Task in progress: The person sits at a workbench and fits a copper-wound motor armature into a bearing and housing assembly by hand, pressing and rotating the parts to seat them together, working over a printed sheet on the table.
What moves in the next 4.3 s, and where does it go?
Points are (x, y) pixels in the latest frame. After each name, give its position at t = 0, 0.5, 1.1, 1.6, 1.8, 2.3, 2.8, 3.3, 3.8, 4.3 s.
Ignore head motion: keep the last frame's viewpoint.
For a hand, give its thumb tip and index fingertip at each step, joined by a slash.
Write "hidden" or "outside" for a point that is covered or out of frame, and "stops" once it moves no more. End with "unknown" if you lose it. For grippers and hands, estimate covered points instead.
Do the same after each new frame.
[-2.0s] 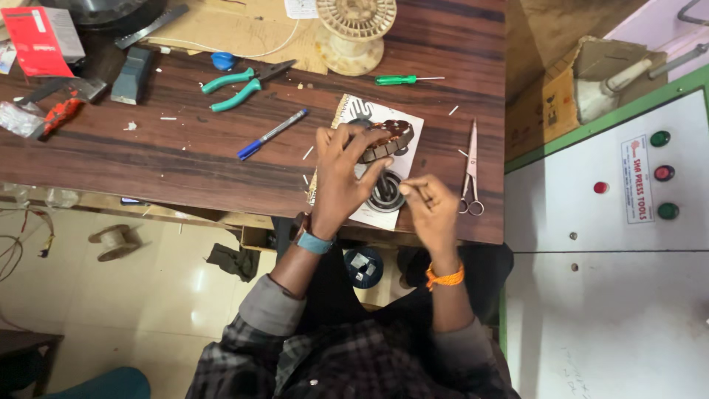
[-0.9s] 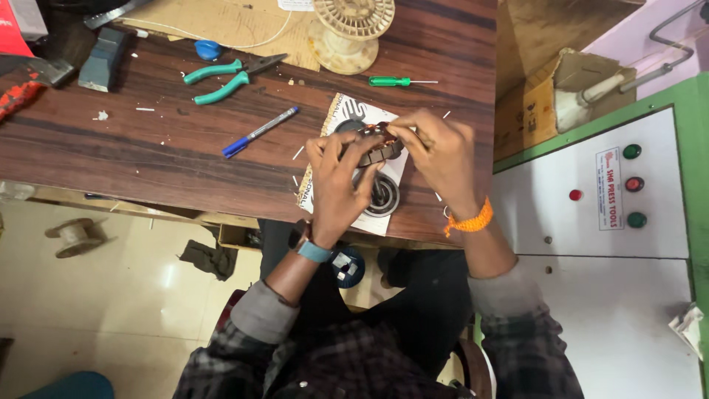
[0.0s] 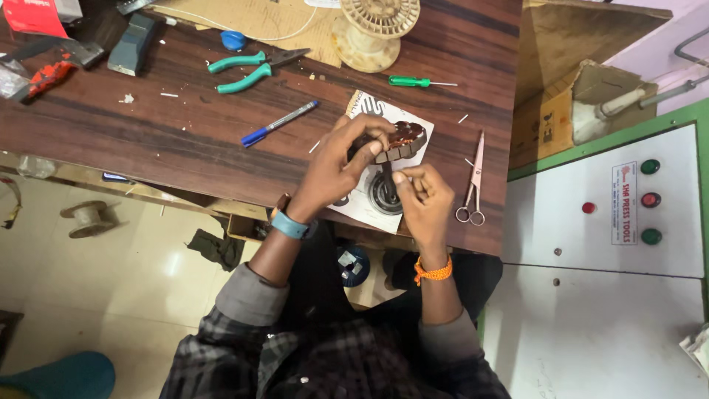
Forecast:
left hand: (384, 145)/(392, 125) (393, 163)/(395, 135) (399, 154)/(361, 90) (382, 148)/(383, 109) (386, 145)/(393, 130) (396, 162)/(396, 136) (391, 164)/(391, 137) (393, 151)/(356, 87) (381, 149)/(383, 124) (400, 161)/(396, 135)
right hand: (396, 176)/(398, 178) (441, 162)/(439, 155) (402, 113)/(404, 109) (395, 167)/(400, 166) (393, 177)/(396, 174) (446, 183)/(445, 181) (422, 129)/(427, 133) (396, 103)/(396, 103) (392, 172)/(396, 176) (435, 171)/(435, 170)

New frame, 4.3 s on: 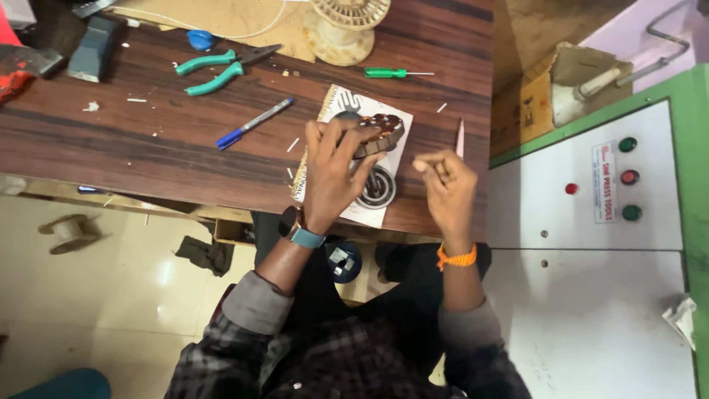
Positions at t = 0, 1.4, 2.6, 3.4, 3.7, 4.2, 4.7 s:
left hand: (381, 154)/(375, 128) (370, 140)/(377, 122) (369, 135)/(336, 76) (383, 156)/(376, 126) (378, 154)/(373, 128) (370, 138)/(333, 76) (366, 144)/(371, 122)
right hand: (418, 162)/(418, 161) (379, 174)/(381, 178) (380, 112)/(382, 107) (412, 169)/(415, 173) (411, 130)/(415, 132) (380, 111)/(383, 106) (375, 172)/(379, 175)

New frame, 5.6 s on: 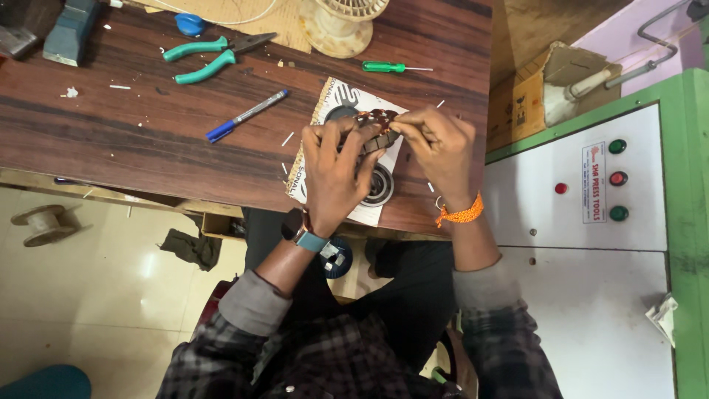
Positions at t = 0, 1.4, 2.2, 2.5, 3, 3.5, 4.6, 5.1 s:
left hand: (381, 151)/(374, 126) (379, 152)/(377, 125) (365, 134)/(327, 67) (359, 141)/(362, 106) (379, 153)/(373, 126) (377, 150)/(338, 88) (373, 155)/(376, 122) (380, 154)/(341, 87)
right hand: (396, 122)/(403, 119) (426, 153)/(424, 148) (374, 129)/(382, 126) (374, 165)/(378, 166) (422, 150)/(426, 152) (373, 108)/(380, 105) (404, 159)/(403, 157) (380, 119)/(390, 115)

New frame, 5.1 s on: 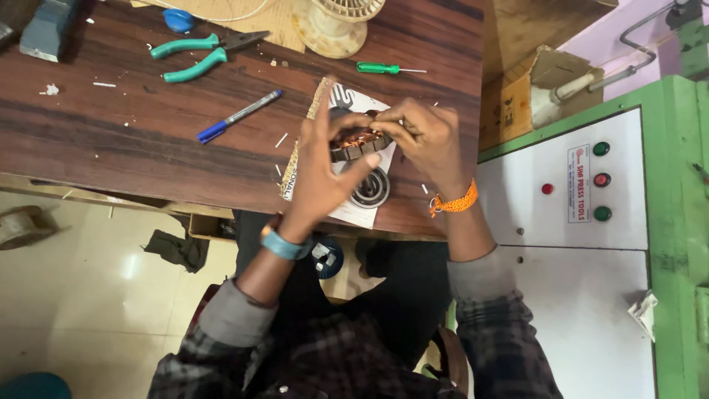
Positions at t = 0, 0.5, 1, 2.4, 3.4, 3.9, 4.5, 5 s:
left hand: (376, 156)/(337, 88) (357, 144)/(348, 91) (379, 160)/(373, 123) (373, 158)/(367, 119) (371, 156)/(365, 130) (378, 158)/(352, 111) (358, 140)/(358, 109) (385, 162)/(374, 120)
right hand: (375, 120)/(385, 117) (365, 157)/(374, 154) (396, 177)/(395, 176) (369, 180)/(373, 184) (392, 128)/(400, 126) (375, 108)/(382, 106) (370, 161)/(377, 159) (389, 168)/(394, 173)

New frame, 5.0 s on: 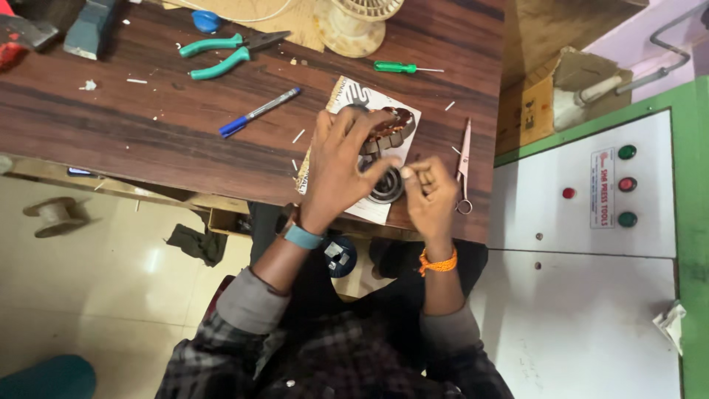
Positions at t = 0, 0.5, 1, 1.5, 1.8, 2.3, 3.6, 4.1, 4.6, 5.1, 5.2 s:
copper-wound motor armature: (383, 130) (385, 169) (368, 159) (375, 159) (380, 168) (384, 165) (375, 170) (385, 129) (377, 128) (384, 130) (384, 129)
left hand: (399, 158)/(389, 116) (400, 205)/(381, 155) (374, 156)/(301, 38) (349, 173)/(363, 130) (397, 220)/(376, 135) (389, 205)/(377, 160) (388, 221)/(374, 137) (390, 147)/(385, 118) (382, 127)/(338, 67) (375, 138)/(379, 113) (379, 142)/(382, 119)
right hand: (404, 166)/(408, 171) (455, 159)/(468, 155) (384, 106)/(397, 100) (377, 213)/(385, 220) (415, 230)/(419, 241) (451, 157)/(466, 156) (393, 233)/(396, 239) (422, 129)/(427, 125) (385, 109)/(392, 104) (385, 162)/(390, 166) (384, 170)/(386, 174)

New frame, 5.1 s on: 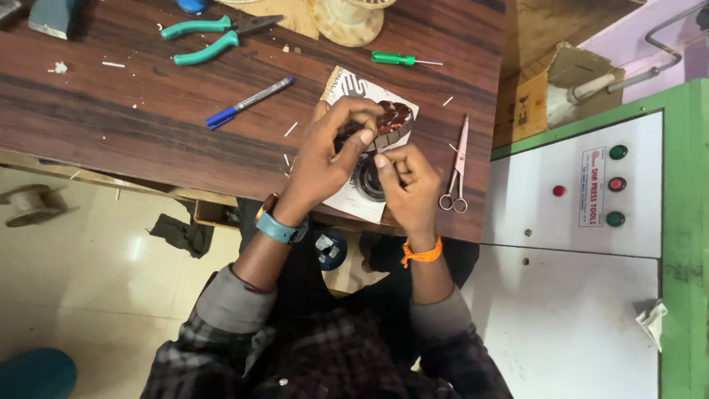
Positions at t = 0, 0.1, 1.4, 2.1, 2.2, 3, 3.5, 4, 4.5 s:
left hand: (370, 134)/(375, 108) (375, 138)/(378, 114) (377, 130)/(336, 57) (387, 152)/(382, 112) (385, 148)/(382, 117) (380, 129)/(337, 59) (374, 135)/(382, 115) (385, 147)/(379, 120) (388, 149)/(358, 82)
right hand: (379, 158)/(384, 163) (378, 166)/(380, 170) (382, 112)/(393, 109) (393, 173)/(394, 177) (416, 164)/(414, 161) (381, 95)/(389, 92) (379, 166)/(382, 169) (422, 140)/(421, 134) (386, 114)/(397, 110)

